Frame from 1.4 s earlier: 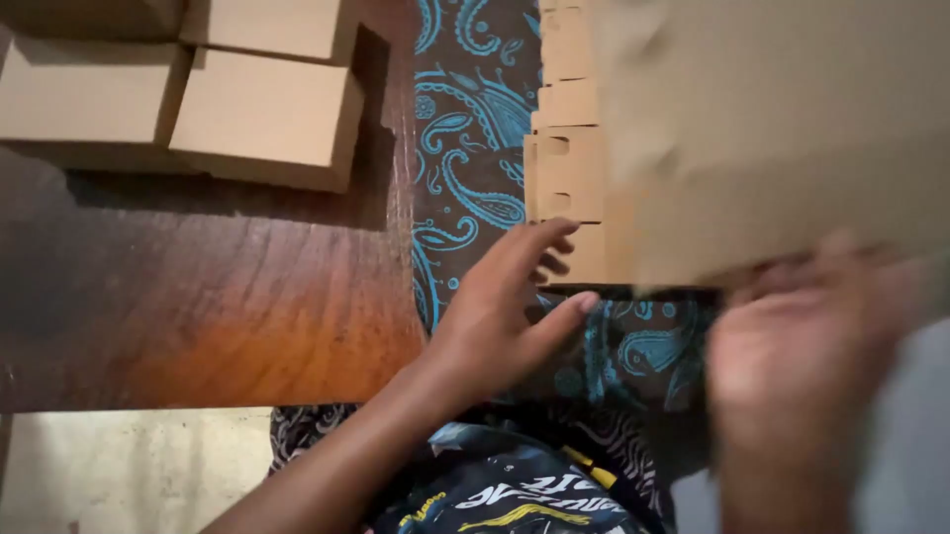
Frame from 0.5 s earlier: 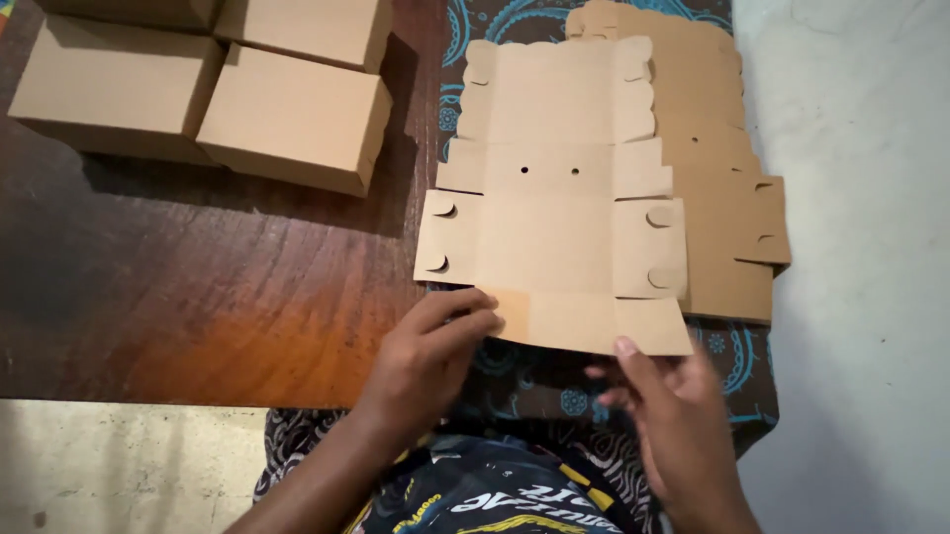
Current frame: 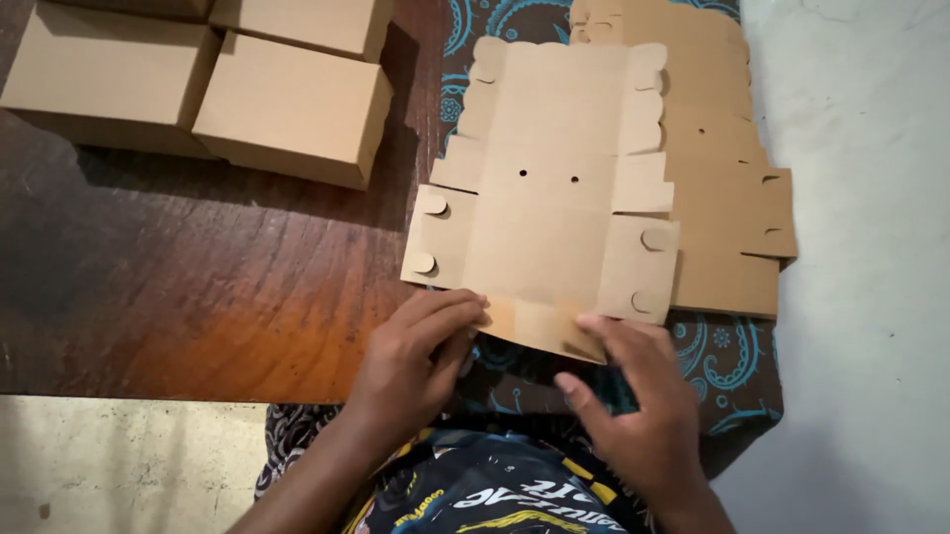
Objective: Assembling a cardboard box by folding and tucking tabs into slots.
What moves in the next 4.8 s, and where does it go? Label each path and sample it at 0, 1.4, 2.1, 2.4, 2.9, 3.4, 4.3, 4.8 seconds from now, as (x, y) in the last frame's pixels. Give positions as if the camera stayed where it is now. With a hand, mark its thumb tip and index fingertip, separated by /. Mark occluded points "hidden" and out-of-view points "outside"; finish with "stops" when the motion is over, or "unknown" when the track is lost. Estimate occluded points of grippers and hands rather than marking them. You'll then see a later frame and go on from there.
die-cut brown cardboard box blank: (546, 205) (557, 206) (567, 205) (568, 211) (567, 217) (566, 219) (554, 211) (552, 214)
left hand: (471, 327)/(487, 319) (486, 329)/(495, 321) (508, 338)/(519, 333) (498, 349)/(506, 347) (500, 361)/(529, 353) (498, 370)/(535, 358) (510, 343)/(522, 319) (502, 312)/(483, 246)
right hand: (563, 379)/(584, 322) (615, 355)/(621, 342) (629, 365)/(631, 378) (603, 367)/(607, 373) (582, 384)/(553, 344) (583, 381)/(562, 359) (582, 351)/(587, 297) (581, 336)/(666, 261)

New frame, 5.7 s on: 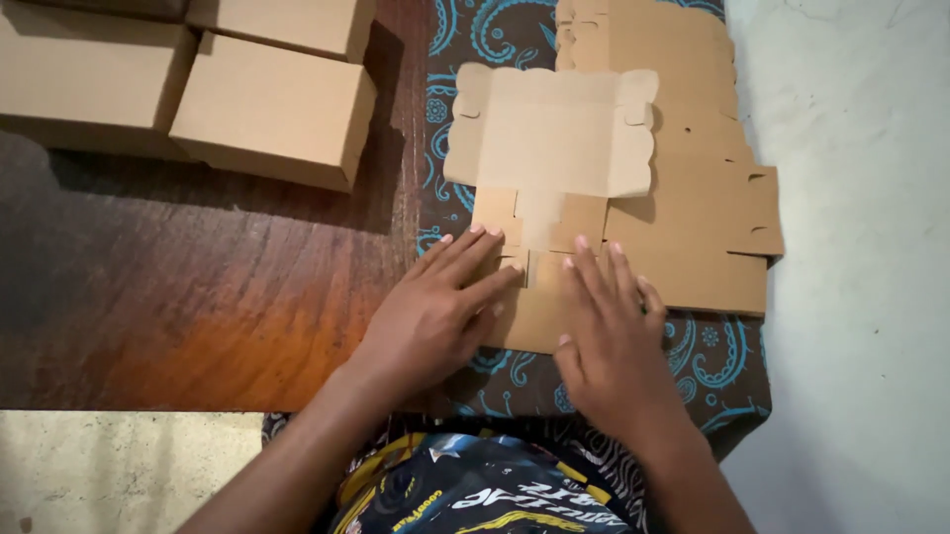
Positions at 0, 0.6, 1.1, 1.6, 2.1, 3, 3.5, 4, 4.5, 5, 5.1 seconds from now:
die-cut brown cardboard box blank: (543, 208) (541, 220) (541, 238) (550, 235) (539, 237) (545, 239) (542, 236) (539, 242) stops
left hand: (497, 303)/(518, 275) (488, 331)/(516, 292) (470, 348)/(511, 319) (496, 291)/(478, 293) (494, 270)/(465, 262) (494, 259)/(498, 219) (522, 264)/(489, 151) (532, 271)/(501, 135) (544, 278)/(509, 184) (542, 279)/(514, 193) (540, 279)/(514, 191)
right hand: (562, 341)/(564, 263) (582, 362)/(562, 300) (583, 372)/(573, 337) (591, 310)/(602, 283) (590, 300)/(613, 302) (596, 263)/(586, 232) (576, 244)/(592, 242) (581, 218)/(640, 130) (590, 199)/(578, 180) (592, 187)/(582, 144) (594, 190)/(585, 139)

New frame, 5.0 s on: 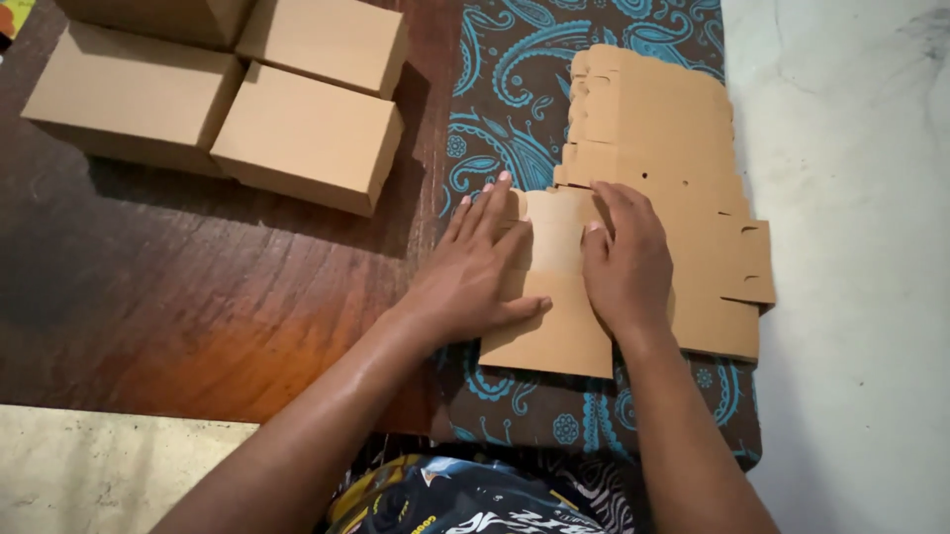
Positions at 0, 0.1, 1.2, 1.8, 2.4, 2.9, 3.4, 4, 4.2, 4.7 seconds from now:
die-cut brown cardboard box blank: (549, 282) (550, 280) (548, 299) (549, 301) (543, 298) (547, 296) (551, 295) (563, 292) (584, 302) (554, 299)
left hand: (551, 312)/(527, 229) (548, 311)/(527, 227) (540, 312)/(523, 245) (538, 307)/(530, 250) (537, 309)/(533, 237) (542, 306)/(525, 237) (542, 301)/(528, 240) (533, 352)/(545, 335) (565, 376)/(572, 367) (531, 380)/(541, 360)
right hand: (601, 228)/(593, 187) (602, 231)/(596, 184) (600, 263)/(590, 247) (603, 256)/(614, 221) (581, 269)/(595, 231) (587, 283)/(600, 241) (588, 280)/(594, 254) (607, 261)/(607, 249) (676, 244)/(684, 230) (576, 317)/(539, 288)

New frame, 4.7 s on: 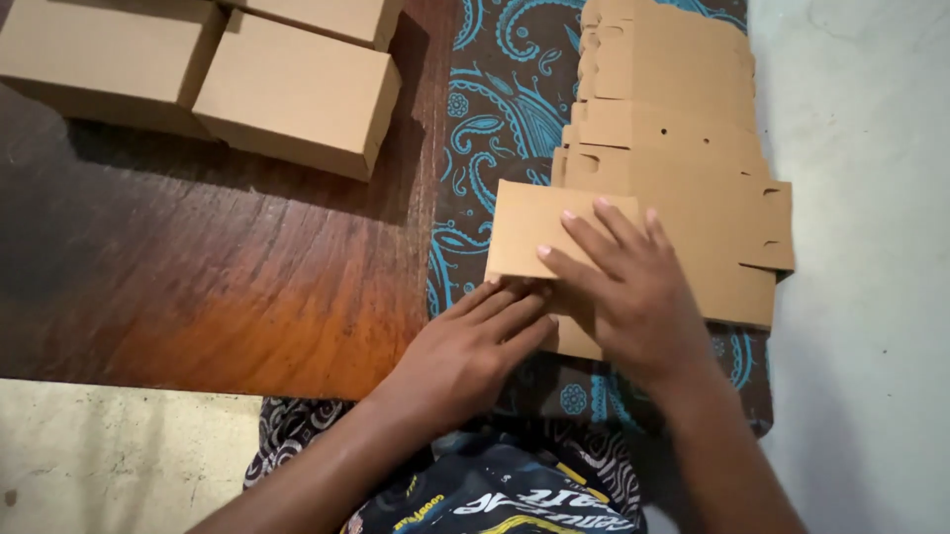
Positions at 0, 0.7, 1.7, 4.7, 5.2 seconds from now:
left hand: (537, 349)/(547, 328) (532, 295)/(532, 224) (548, 284)/(535, 210) unknown
right hand: (584, 283)/(545, 253) (541, 301)/(561, 229) (556, 287)/(583, 227) (560, 293)/(592, 230) (559, 287)/(593, 230)

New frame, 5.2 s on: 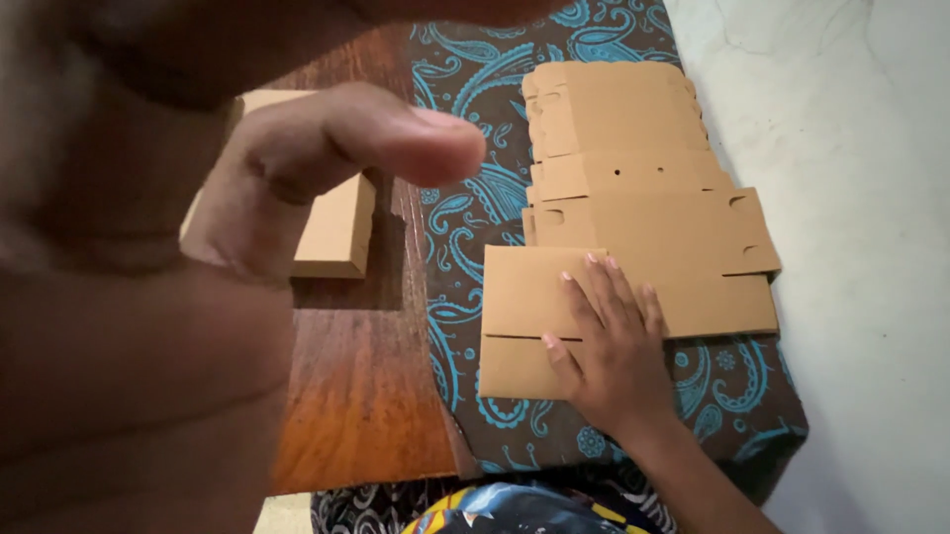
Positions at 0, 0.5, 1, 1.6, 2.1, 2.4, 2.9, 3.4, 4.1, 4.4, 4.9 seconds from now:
right hand: (548, 338)/(566, 279) (554, 342)/(570, 279) (552, 345)/(567, 282) (552, 343)/(566, 284) (551, 342)/(567, 284) (552, 344)/(566, 284) (551, 343)/(566, 284) (552, 343)/(566, 284) (549, 349)/(567, 294) (559, 358)/(550, 277) (572, 343)/(562, 243)

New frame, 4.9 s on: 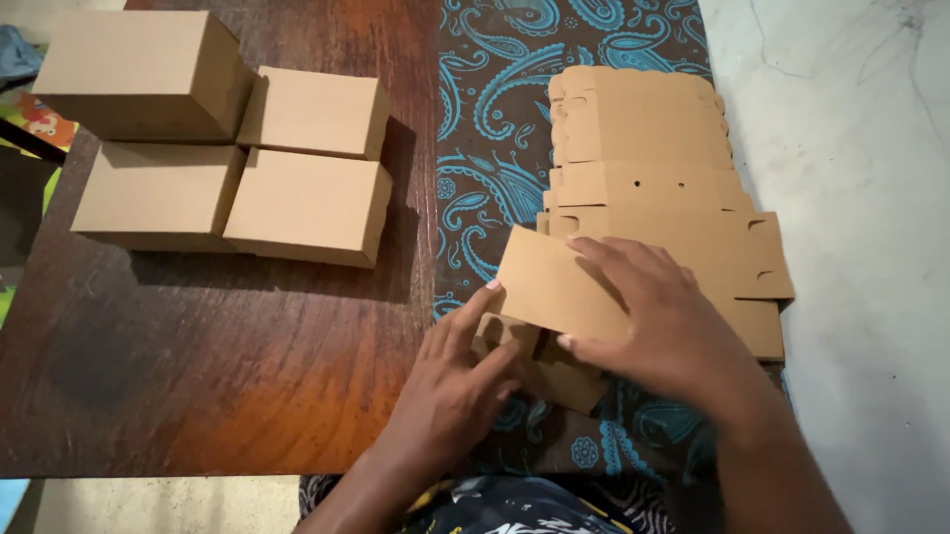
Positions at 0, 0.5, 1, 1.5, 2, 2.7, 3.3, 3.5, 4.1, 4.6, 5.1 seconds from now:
die-cut brown cardboard box blank: (555, 314) (581, 325) (576, 329) (571, 324) (571, 321) (539, 323) (543, 322) (543, 322) (542, 322) (546, 323) (537, 324)
left hand: (507, 384)/(525, 333) (499, 347)/(506, 341) (484, 355)/(492, 348) (492, 351)/(488, 355) (484, 347)/(486, 352) (519, 392)/(510, 396) (514, 403)/(513, 354) (505, 401)/(507, 361) (491, 397)/(494, 393) (485, 364)/(486, 338) (492, 411)/(476, 368)
right hand: (570, 347)/(571, 246) (643, 308)/(645, 267) (638, 313)/(639, 273) (655, 299)/(651, 273) (667, 282)/(647, 262) (569, 316)/(522, 301) (568, 311)/(565, 276) (569, 319)/(577, 277) (573, 428)/(572, 386) (586, 394)/(604, 365) (589, 410)/(575, 367)

